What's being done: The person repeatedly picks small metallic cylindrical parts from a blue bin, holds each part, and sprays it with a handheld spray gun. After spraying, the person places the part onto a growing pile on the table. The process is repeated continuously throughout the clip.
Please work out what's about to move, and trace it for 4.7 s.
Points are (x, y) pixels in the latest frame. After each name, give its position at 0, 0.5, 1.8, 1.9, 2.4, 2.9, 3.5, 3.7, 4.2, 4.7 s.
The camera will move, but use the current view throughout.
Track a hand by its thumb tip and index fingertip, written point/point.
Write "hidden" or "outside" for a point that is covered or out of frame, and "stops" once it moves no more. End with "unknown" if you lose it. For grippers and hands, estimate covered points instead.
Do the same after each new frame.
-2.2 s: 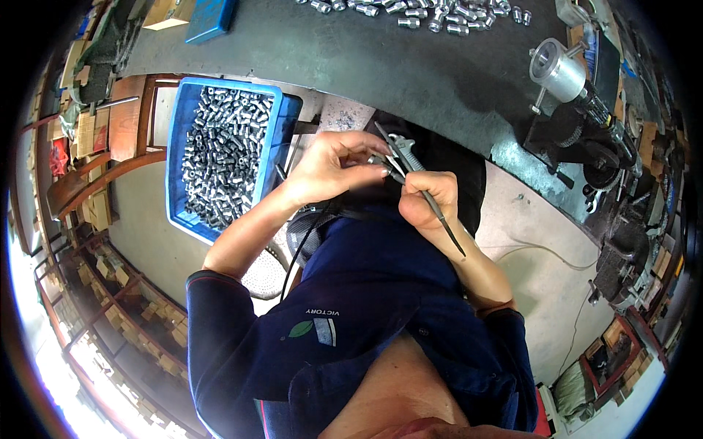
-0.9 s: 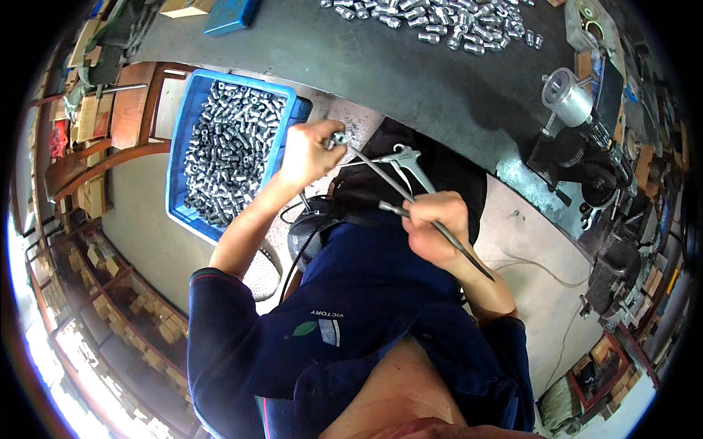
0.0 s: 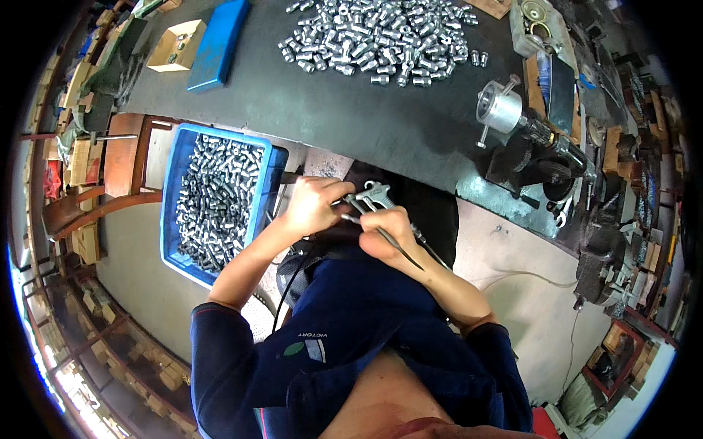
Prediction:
long round metal file: (384, 234) (417, 261) (415, 207) (415, 207) (406, 212) (407, 218) (400, 223) (392, 228) (390, 230) (382, 237)
short metal plug gauge: (353, 218) (385, 246) (398, 240) (396, 239) (394, 240) (388, 232) (381, 222) (369, 226) (362, 221) (356, 226)
small silver cylindrical fitting: (347, 198) (395, 37) hidden hidden hidden hidden hidden hidden hidden hidden
small silver cylindrical fitting: hidden hidden hidden hidden hidden (261, 193) (241, 181) (315, 204) (333, 211) (344, 221)
left hand: (343, 206)/(350, 191) (398, 51)/(401, 34) (381, 199)/(398, 202) (379, 200)/(395, 200) (240, 208)/(238, 199) (263, 202)/(263, 193) (237, 175)/(242, 173) (304, 202)/(308, 196) (322, 199)/(340, 204) (341, 215)/(348, 216)
right hand: (367, 239)/(381, 237) (395, 269)/(416, 266) (418, 221)/(439, 231) (417, 222)/(438, 231) (407, 225)/(428, 232) (407, 232)/(423, 237) (395, 237)/(414, 242) (383, 244)/(404, 242) (374, 243)/(396, 237) (369, 251)/(388, 245)

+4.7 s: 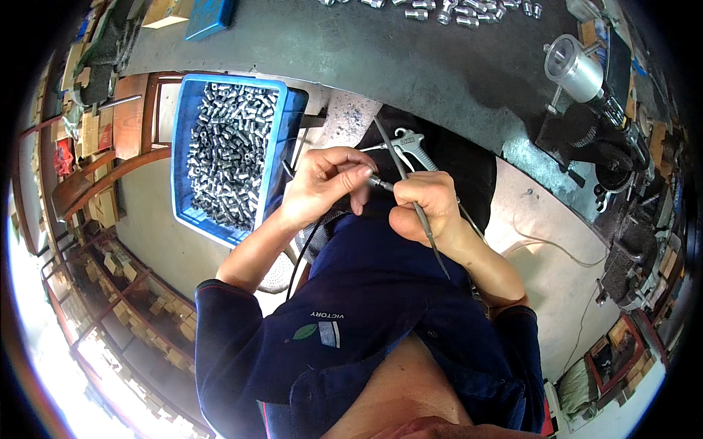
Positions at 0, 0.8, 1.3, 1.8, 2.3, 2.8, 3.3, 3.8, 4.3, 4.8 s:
long round metal file: (413, 199) (426, 225) (410, 222) (372, 206) (403, 204) (397, 185) (400, 165) (417, 172) (447, 214) (454, 214)
short metal plug gauge: (383, 184) (401, 230) (374, 222) (339, 191) (372, 200) (359, 172) (371, 169) (383, 165) (418, 209) (427, 204)
small silver cylindrical fitting: (369, 177) (338, 154) (341, 158) (332, 149) (335, 135) (353, 143) (360, 145) (354, 129) (345, 58) outside
left hand: (365, 170)/(374, 171) (340, 160)/(342, 141) (341, 165)/(342, 147) (336, 157)/(338, 140) (338, 140)/(340, 123) (355, 155)/(360, 137) (364, 150)/(369, 132) (357, 134)/(357, 116) (350, 58)/(351, 42) outside
right hand: (397, 214)/(420, 209) (426, 253)/(448, 244) (399, 236)/(420, 231) (359, 213)/(378, 206) (397, 226)/(414, 221) (378, 193)/(396, 193) (375, 171)/(391, 172) (400, 183)/(423, 186) (432, 232)/(456, 232) (436, 223)/(459, 227)

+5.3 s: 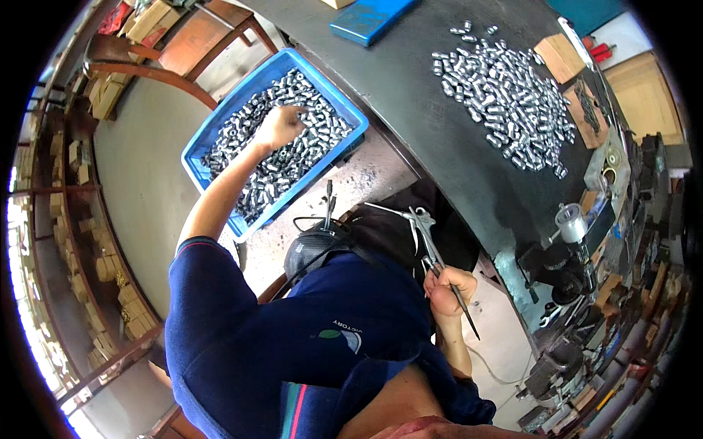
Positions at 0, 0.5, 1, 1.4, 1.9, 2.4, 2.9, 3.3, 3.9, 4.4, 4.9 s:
short metal plug gauge: (428, 264) (422, 263) (427, 267) (418, 255) (427, 239) (429, 242) (422, 277) (408, 244) (432, 267) (429, 264) (426, 262)
small silver cylindrical fitting: hidden hidden hidden (376, 180) (409, 215) (423, 226) (396, 196) (408, 216) (520, 120) hidden hidden
left hand: (300, 125)/(306, 116) (295, 153)/(291, 148) (292, 151)/(288, 147) (367, 166)/(380, 170) (413, 198)/(409, 217) (424, 236)/(430, 228) (392, 202)/(402, 191) (398, 222)/(414, 209) (514, 127)/(523, 114) (311, 107)/(318, 98) (290, 162)/(299, 157)
right hand: (434, 285)/(445, 291) (429, 279)/(440, 288) (432, 279)/(443, 289) (423, 275)/(441, 282) (425, 265)/(441, 272) (426, 260)/(437, 269) (429, 301)/(450, 301) (417, 262)/(429, 270) (435, 283)/(446, 293) (435, 281)/(444, 292) (429, 281)/(440, 287)

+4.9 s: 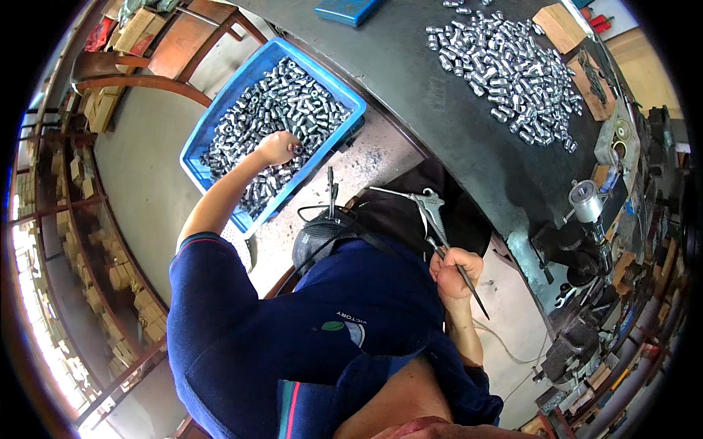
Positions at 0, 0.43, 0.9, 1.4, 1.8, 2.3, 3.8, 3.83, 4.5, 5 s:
long round metal file: (454, 258) (445, 255) (440, 249) (443, 248) (455, 249) (449, 263) (458, 261) (459, 259) (454, 250) (452, 250)
short metal plug gauge: (435, 247) (426, 243) (420, 233) (424, 230) (437, 237) (428, 257) (445, 249) (445, 248) (439, 241) (439, 242)
small silver cylindrical fitting: (295, 149) (351, 158) (405, 217) (419, 218) (406, 181) (399, 177) hidden hidden hidden hidden
left hand: (290, 151)/(298, 146) (352, 169)/(358, 154) (398, 227)/(410, 213) (422, 223)/(423, 218) (408, 193)/(415, 183) (396, 185)/(406, 172) (346, 77)/(349, 65) (325, 83)/(329, 71) (250, 149)/(243, 141) (251, 156)/(243, 154)
right hand: (440, 267)/(451, 273) (432, 262)/(448, 269) (423, 259)/(440, 262) (425, 254)/(440, 258) (439, 253)/(451, 266) (438, 283)/(457, 283) (444, 265)/(456, 274) (443, 265)/(456, 274) (441, 258)/(455, 268) (439, 258)/(453, 270)

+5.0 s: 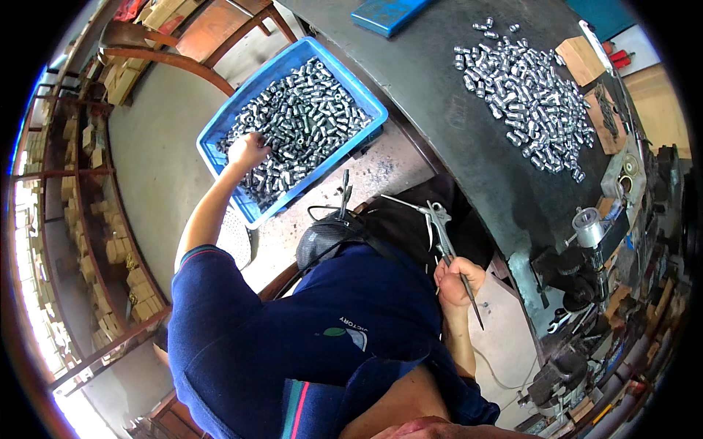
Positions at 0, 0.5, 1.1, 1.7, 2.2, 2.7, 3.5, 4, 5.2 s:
long round metal file: (456, 263) (452, 265) (450, 261) (446, 259) (453, 284) (453, 276) (461, 283) (462, 280) (452, 270)
short metal plug gauge: (444, 254) (436, 252) (434, 241) (435, 237) (434, 278) (431, 265) (445, 269) (449, 268) (435, 257)
small silver cylindrical fitting: (261, 140) (345, 149) (417, 213) (431, 222) (406, 196) (410, 201) (554, 98) hidden hidden
left hand: (267, 150)/(260, 146) (339, 152)/(348, 143) (420, 198)/(419, 217) (431, 232)/(441, 221) (400, 198)/(411, 190) (402, 206)/(417, 195) (547, 117)/(554, 104) (319, 98)/(324, 85) (378, 175)/(383, 170)
right hand: (443, 269)/(454, 282) (436, 272)/(451, 281) (432, 266)/(447, 271) (430, 259)/(444, 266) (442, 303)/(463, 304) (439, 281)/(455, 290) (446, 290)/(461, 299) (450, 284)/(462, 293) (439, 278)/(455, 285)

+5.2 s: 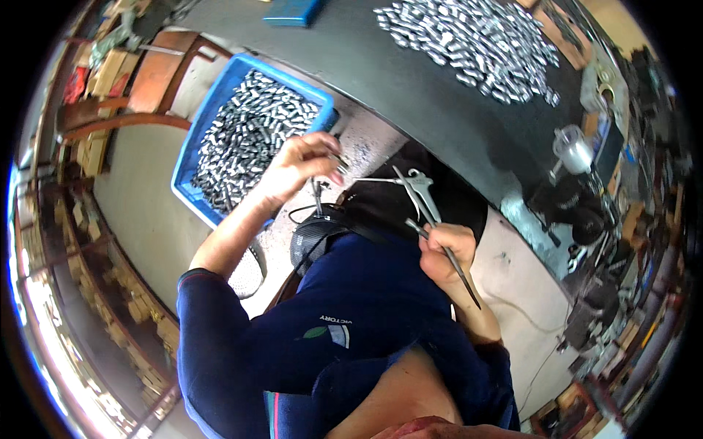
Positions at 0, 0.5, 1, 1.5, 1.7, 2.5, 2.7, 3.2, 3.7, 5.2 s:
long round metal file: (438, 236) (436, 227) (432, 224) (440, 247) (431, 247) (462, 246) (456, 247) (441, 236) (438, 242) (433, 241)
short metal plug gauge: (416, 228) (412, 213) (412, 209) (420, 248) (410, 248) (440, 235) (438, 233) (422, 231) (421, 242) (407, 229)
small silver cylindrical fitting: (338, 164) (389, 192) (398, 195) (367, 165) (371, 166) (486, 72) (496, 6) hidden hidden hidden
left hand: (335, 163)/(339, 156) (386, 173)/(391, 192) (402, 203)/(407, 192) (368, 173)/(373, 159) (368, 176)/(374, 161) (478, 76)/(486, 61) (503, 26)/(499, 12) (337, 149)/(345, 120) (358, 153)/(345, 142) (256, 165)/(256, 164)
right hand: (427, 249)/(445, 252) (422, 240)/(441, 239) (415, 234)/(432, 235) (434, 270)/(455, 268) (428, 271)/(447, 267) (446, 254)/(462, 261) (443, 247)/(456, 259) (431, 242)/(447, 256) (422, 269)/(448, 268) (414, 250)/(434, 258)

